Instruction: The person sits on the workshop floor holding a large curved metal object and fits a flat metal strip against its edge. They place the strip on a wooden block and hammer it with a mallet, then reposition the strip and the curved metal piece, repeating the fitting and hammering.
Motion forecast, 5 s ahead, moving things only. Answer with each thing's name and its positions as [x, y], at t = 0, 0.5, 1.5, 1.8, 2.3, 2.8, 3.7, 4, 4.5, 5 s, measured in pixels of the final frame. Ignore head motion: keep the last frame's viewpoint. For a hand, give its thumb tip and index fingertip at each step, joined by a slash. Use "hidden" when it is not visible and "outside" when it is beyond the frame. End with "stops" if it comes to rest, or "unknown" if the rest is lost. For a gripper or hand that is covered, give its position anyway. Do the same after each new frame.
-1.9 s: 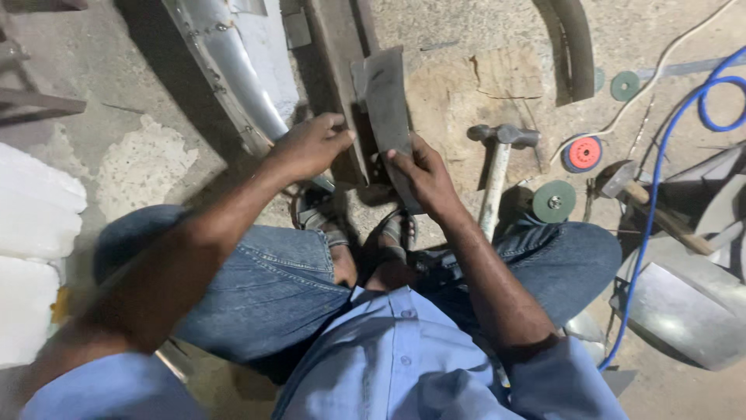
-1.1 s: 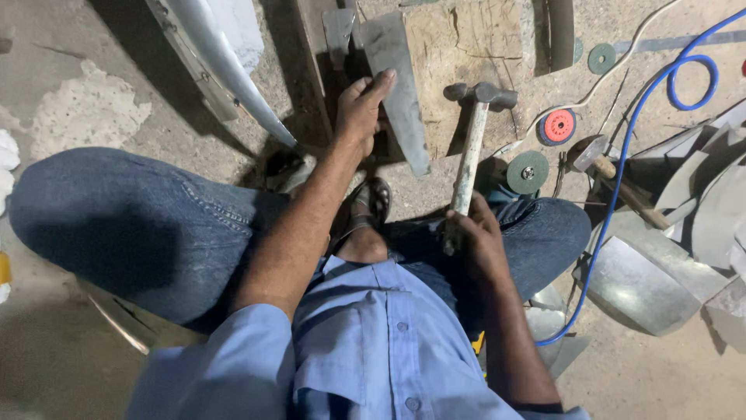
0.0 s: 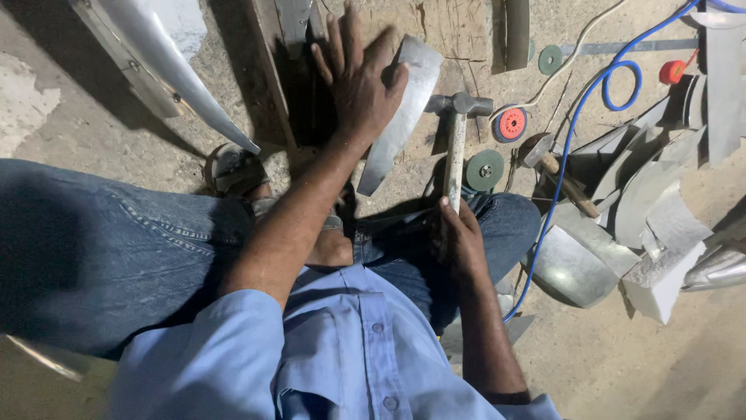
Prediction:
tapered flat metal strip: [403, 107] [408, 107] [417, 86] [417, 86] [416, 84] [421, 81] [437, 71] [431, 73] [449, 70] [436, 69]
ball-peen hammer with white handle: [456, 154] [457, 150] [491, 115] [569, 121] [517, 127] [514, 161] [583, 223] [481, 130] [421, 128] [467, 157]
left hand: [407, 65]/[380, 14] [380, 177]/[372, 171] [368, 99]/[338, 115] [363, 98]/[337, 116] [366, 96]/[339, 110] [376, 88]/[321, 65] [382, 83]/[347, 80] [378, 87]/[350, 86] [362, 83]/[364, 86] [365, 84]/[338, 70]
right hand: [443, 201]/[435, 198] [456, 201]/[440, 195] [486, 169]/[491, 161] [539, 184]/[541, 171] [499, 181]/[497, 185] [478, 180]/[478, 180] [497, 208]/[509, 187] [461, 186]/[470, 188] [429, 177]/[448, 172] [439, 221]/[445, 214]

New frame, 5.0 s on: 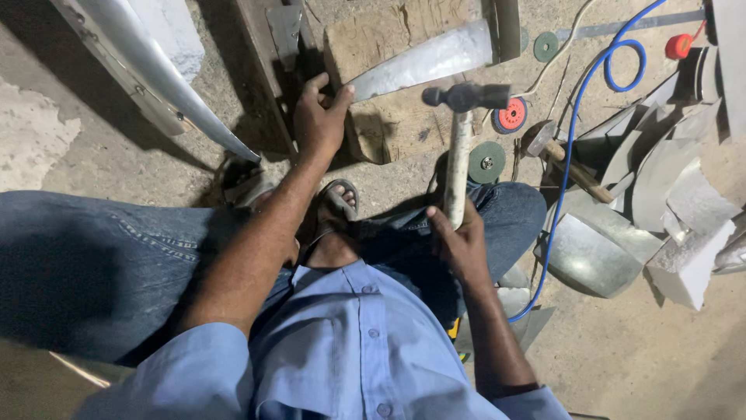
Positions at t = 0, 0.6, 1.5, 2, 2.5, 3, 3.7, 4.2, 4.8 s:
tapered flat metal strip: [420, 65] [399, 83] [215, 35] [161, 17] [167, 26] [158, 18] [167, 10] [169, 1] [182, 9]
ball-peen hammer with white handle: [459, 149] [420, 158] stops
left hand: [351, 87]/[326, 76] [341, 142]/[351, 148] [291, 266]/[313, 258] [265, 240]/[263, 216] [268, 235]/[269, 201] [270, 239]/[276, 200] [280, 221]/[272, 212] [274, 217]/[267, 206] [269, 225]/[262, 205]
right hand: [432, 213]/[438, 206] [424, 191]/[422, 165] [256, 94]/[241, 68] [182, 64]/[183, 38] [179, 74]/[188, 39] [174, 69]/[187, 35] [212, 61]/[201, 37] [216, 49]/[203, 22] [205, 57]/[201, 29]

